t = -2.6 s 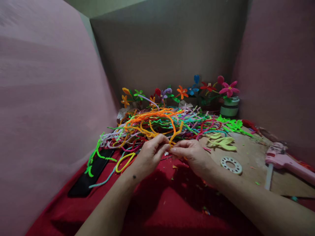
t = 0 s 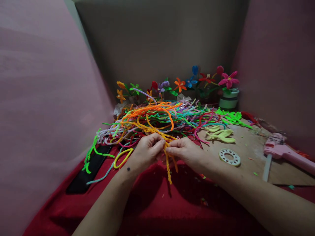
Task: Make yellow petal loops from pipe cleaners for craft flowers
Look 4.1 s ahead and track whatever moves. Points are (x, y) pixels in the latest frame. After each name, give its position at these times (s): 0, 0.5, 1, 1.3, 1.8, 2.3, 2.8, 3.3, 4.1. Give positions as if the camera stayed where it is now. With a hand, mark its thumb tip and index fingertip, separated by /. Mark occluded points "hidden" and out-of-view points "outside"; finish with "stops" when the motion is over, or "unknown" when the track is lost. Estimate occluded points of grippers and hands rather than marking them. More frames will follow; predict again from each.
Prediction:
golden yellow pipe cleaner petal: (166, 152) (171, 154) (172, 155) (171, 157) (170, 152) (175, 142) (176, 140) (173, 143) (172, 143)
left hand: (167, 141)/(163, 149) (168, 145)/(167, 148) (168, 145)/(169, 147) (168, 146)/(166, 153) (167, 140)/(165, 145) (181, 157)/(173, 153) (173, 152)/(179, 151) (169, 146)/(171, 143) (169, 151)/(169, 156)

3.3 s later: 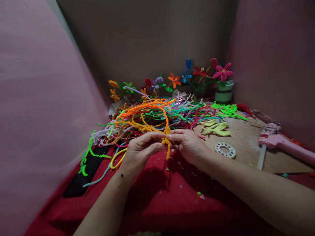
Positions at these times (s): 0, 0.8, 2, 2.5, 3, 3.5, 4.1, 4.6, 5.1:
golden yellow pipe cleaner petal: (167, 140) (167, 141) (162, 135) (161, 138) (165, 138) (167, 138) (165, 140) (164, 141) (162, 135)
left hand: (163, 144)/(165, 141) (164, 149)/(164, 153) (163, 143)/(157, 146) (166, 146)/(162, 147) (163, 150)/(165, 136) (166, 155)/(167, 144) (164, 143)/(164, 149) (163, 142)/(161, 148) (160, 139)/(158, 141)
right hand: (167, 138)/(167, 138) (169, 143)/(169, 148) (163, 139)/(164, 143) (161, 142)/(161, 145) (164, 139)/(164, 139) (166, 136)/(166, 137) (164, 135)/(165, 141) (164, 135)/(165, 141) (160, 150)/(162, 154)

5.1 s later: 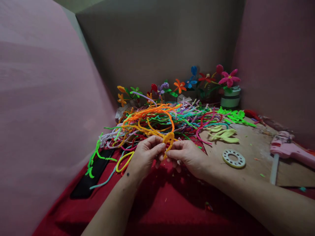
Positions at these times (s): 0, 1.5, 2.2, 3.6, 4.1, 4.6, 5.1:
golden yellow pipe cleaner petal: (169, 140) (172, 138) (173, 146) (173, 146) (168, 139) (167, 149) (169, 147)
left hand: (167, 144)/(165, 146) (169, 146)/(171, 144) (170, 154)/(168, 155) (172, 154)/(172, 158) (171, 148)/(166, 151) (167, 144)/(166, 148) (170, 145)/(169, 150)
right hand: (166, 155)/(168, 159) (168, 146)/(169, 143) (170, 145)/(171, 147) (172, 140)/(175, 148) (169, 143)/(167, 149) (165, 156)/(171, 165) (166, 151)/(170, 159)

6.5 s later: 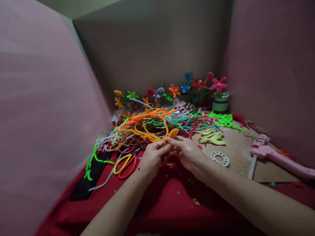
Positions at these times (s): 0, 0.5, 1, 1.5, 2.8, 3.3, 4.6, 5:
golden yellow pipe cleaner petal: (172, 134) (172, 135) (162, 142) (164, 145) (166, 140) (167, 141) (168, 147) (170, 141)
left hand: (171, 146)/(172, 148) (174, 155)/(169, 164) (166, 143)/(167, 143) (166, 145)/(166, 146) (165, 145)/(165, 142) (167, 145)/(168, 144) (165, 149)/(164, 154) (166, 149)/(167, 149)
right hand: (167, 140)/(166, 139) (167, 139)/(167, 141) (161, 153)/(163, 157) (161, 152)/(163, 157) (167, 144)/(168, 143) (168, 144)/(167, 145) (167, 148)/(167, 152) (168, 145)/(171, 148)

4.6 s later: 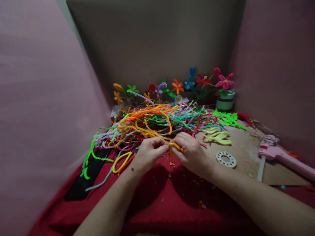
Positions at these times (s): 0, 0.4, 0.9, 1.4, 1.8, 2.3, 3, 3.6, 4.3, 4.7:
golden yellow pipe cleaner petal: (174, 146) (176, 139) (171, 144) (177, 139) (177, 135) (178, 136) (170, 133) (193, 132) (217, 132) (217, 132)
left hand: (169, 148)/(168, 152) (171, 148)/(171, 148) (164, 145)/(171, 162) (167, 149)/(169, 153) (173, 143)/(171, 155) (177, 149)/(177, 158) (172, 138)/(173, 141) (214, 117)/(213, 120) (144, 131)/(148, 129) (145, 130)/(148, 131)
right hand: (172, 146)/(172, 150) (174, 143)/(177, 147) (171, 149)/(170, 151) (174, 143)/(183, 147) (170, 140)/(172, 143) (171, 141)/(171, 143) (167, 147)/(173, 154) (168, 148)/(162, 147) (168, 148)/(165, 153) (170, 144)/(165, 137)

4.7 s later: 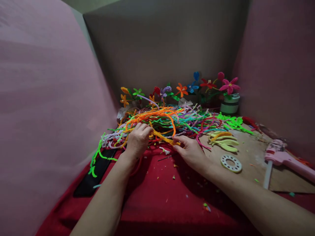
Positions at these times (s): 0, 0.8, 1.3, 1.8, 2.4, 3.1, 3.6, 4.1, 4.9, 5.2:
long golden yellow pipe cleaner: (161, 136) (245, 81) (152, 127) (171, 132) (169, 138) (163, 135) (160, 135) (166, 137) (162, 133) (163, 133)
left hand: (151, 131)/(153, 132) (150, 137)/(152, 138) (163, 129)/(166, 129) (157, 129)/(157, 130) (170, 135)/(169, 138) (175, 141)/(173, 142) (174, 142)/(173, 143) (171, 140)/(172, 142) (174, 144)/(175, 144) (175, 142)/(176, 145)
right hand: (175, 145)/(170, 139) (203, 114)/(203, 116) (169, 149)/(172, 152) (179, 141)/(174, 129) (177, 139)/(176, 142) (171, 149)/(173, 152) (172, 147)/(171, 151) (174, 144)/(173, 145) (173, 148)/(177, 152) (173, 150)/(179, 152)

